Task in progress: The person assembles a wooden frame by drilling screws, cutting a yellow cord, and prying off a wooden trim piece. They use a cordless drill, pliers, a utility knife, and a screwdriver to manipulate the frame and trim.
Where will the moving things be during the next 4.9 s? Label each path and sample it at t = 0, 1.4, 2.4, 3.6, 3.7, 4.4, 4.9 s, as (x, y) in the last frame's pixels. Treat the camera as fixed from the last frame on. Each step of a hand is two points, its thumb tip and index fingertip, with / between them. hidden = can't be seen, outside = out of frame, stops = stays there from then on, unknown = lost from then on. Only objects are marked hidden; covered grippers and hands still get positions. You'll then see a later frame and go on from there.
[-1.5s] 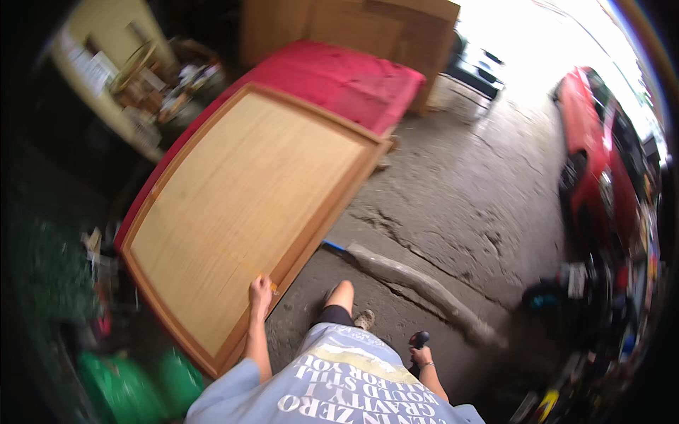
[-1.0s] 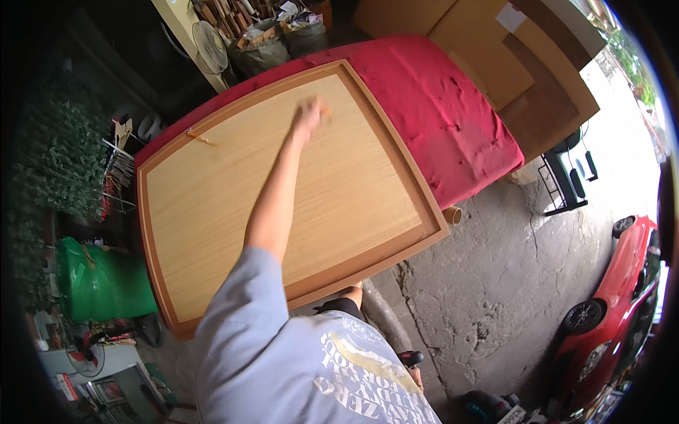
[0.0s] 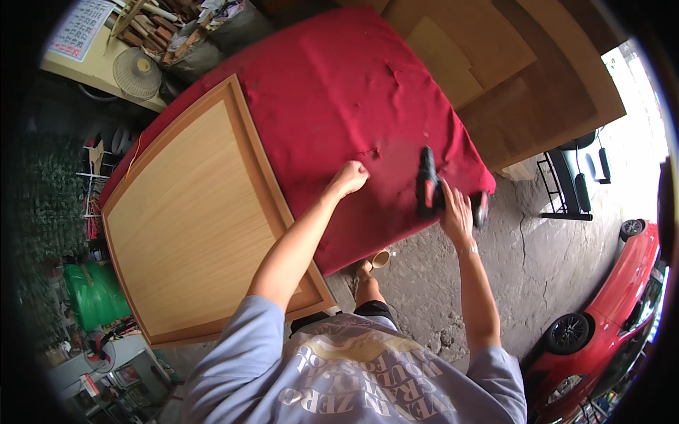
black and red cordless drill: (440, 195) (430, 168) (430, 168) hidden hidden hidden hidden
left hand: (362, 176)/(364, 179) (381, 188)/(378, 178) (412, 97)/(399, 93) (317, 40)/(307, 45) (297, 27)/(286, 31) outside outside
right hand: (445, 209)/(447, 181) (491, 268)/(490, 261) (523, 179)/(522, 181) (387, 6)/(391, 8) (384, 4)/(385, 7) outside outside

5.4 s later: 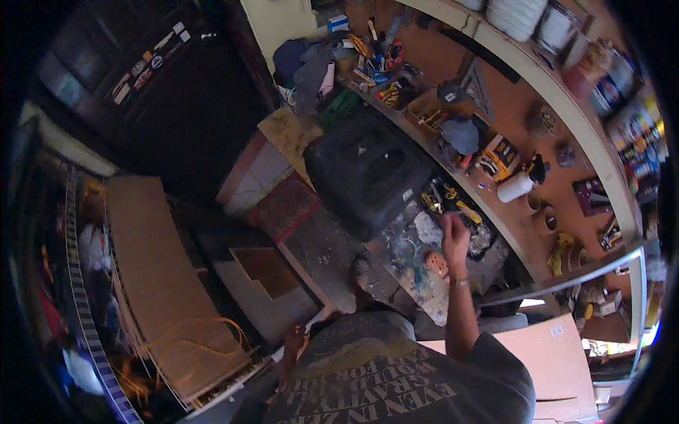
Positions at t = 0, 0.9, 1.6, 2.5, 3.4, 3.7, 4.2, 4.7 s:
orange and black pliers: hidden hidden hidden (361, 74) (286, 133) (287, 140) (310, 128) (333, 154)
orange-handled screwdriver: hidden hidden hidden hidden hidden hidden (456, 151) (350, 155)
blue cloth: (459, 135) (459, 135) (459, 135) (459, 135) (456, 100) (434, 103) stops
dark gray cloth: hidden hidden hidden (429, 69) (458, 131) stops
left hand: (305, 326)/(303, 322) (267, 215)/(268, 215) (270, 199)/(272, 194) (340, 85)/(357, 89) (291, 136)/(294, 137) (292, 142)/(295, 141) (319, 124)/(330, 125) (344, 149)/(350, 148)
right hand: (445, 216)/(442, 222) (408, 103)/(416, 110) (409, 105)/(419, 109) (349, 83)/(353, 89) (465, 128)/(467, 119) (466, 166)/(470, 167) (455, 158)/(450, 163) (446, 146)/(452, 151)

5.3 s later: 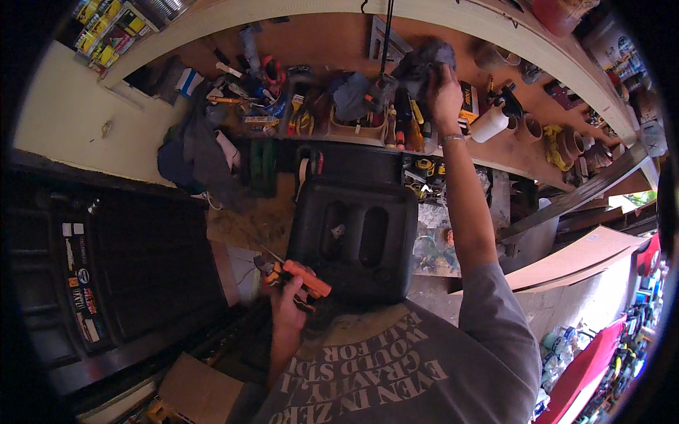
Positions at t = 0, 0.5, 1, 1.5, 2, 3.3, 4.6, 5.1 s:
orange and black pliers: (278, 276) (314, 269) (381, 320) (456, 345) (510, 375) (542, 385) (597, 355) (609, 353)
orange-handled screwdriver: (301, 276) (337, 277) (385, 330) (446, 357) hidden hidden hidden hidden
dark gray cloth: (424, 64) (412, 107) (412, 107) (412, 107) hidden hidden hidden hidden
left hand: (297, 280)/(289, 263) (336, 285)/(336, 268) (379, 340)/(390, 325) (450, 353)/(446, 352) (502, 366)/(499, 374) (549, 303)/(543, 297) (611, 272)/(608, 272) (615, 272)/(614, 272)
right hand: (430, 77)/(434, 68) (448, 177)/(445, 173) (400, 325)/(393, 317) (471, 356)/(466, 351) (496, 378)/(506, 371) (538, 381)/(535, 382) (594, 352)/(591, 358) (607, 351)/(603, 356)

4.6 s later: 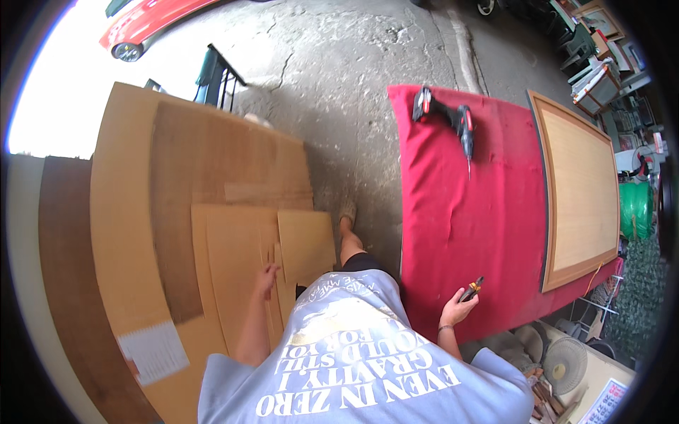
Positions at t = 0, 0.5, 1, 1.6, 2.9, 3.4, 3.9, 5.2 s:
orange and black pliers: (471, 290) (498, 148) stops
orange-handled screwdriver: hidden hidden (286, 37) (453, 38) (518, 161) stops
left hand: (274, 266)/(279, 269) (280, 196)/(281, 203) (298, 29)/(298, 35) (461, 31)/(459, 39) (540, 94)/(543, 99) (530, 95)/(536, 115) (528, 95)/(532, 109) (531, 97)/(533, 108)
right hand: (461, 285)/(474, 288) (489, 150)/(500, 161) (501, 131)/(510, 140) (457, 30)/(467, 36) (508, 114)/(506, 118) (519, 130)/(522, 139) (520, 102)/(526, 111) (539, 180)/(539, 193)

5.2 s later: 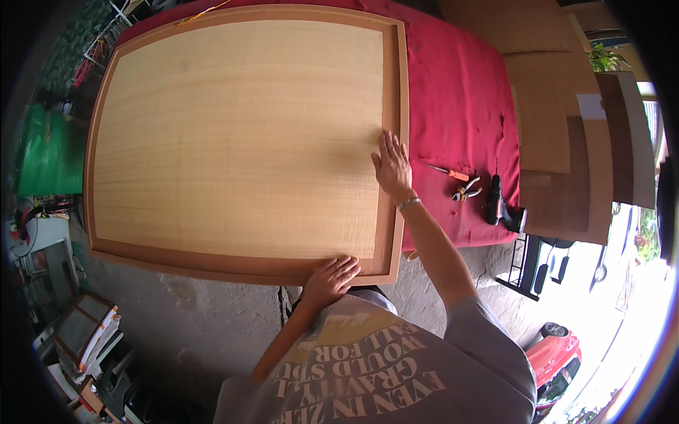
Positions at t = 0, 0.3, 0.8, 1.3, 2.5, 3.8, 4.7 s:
left hand: (350, 286)/(358, 266) (354, 279)/(345, 254) (347, 280)/(342, 260) (343, 267)/(340, 245) (343, 247)/(350, 237) (358, 268)/(353, 236) (458, 295)/(455, 284)
right hand: (374, 153)/(382, 135) (373, 84)/(383, 72) (370, 38)/(385, 28) (363, 115)/(382, 97) (412, 261)/(404, 258) (405, 275)/(398, 271) (558, 403)/(571, 399)

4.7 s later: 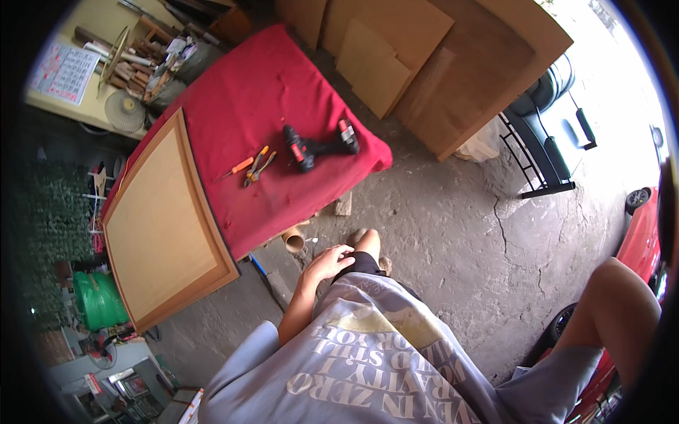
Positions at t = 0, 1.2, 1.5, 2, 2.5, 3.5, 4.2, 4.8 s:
left hand: (351, 260)/(350, 250) (392, 85)/(387, 89) (353, 58)/(351, 64) (248, 43)/(250, 46) (267, 34)/(269, 38) (238, 4)/(239, 7) outside outside

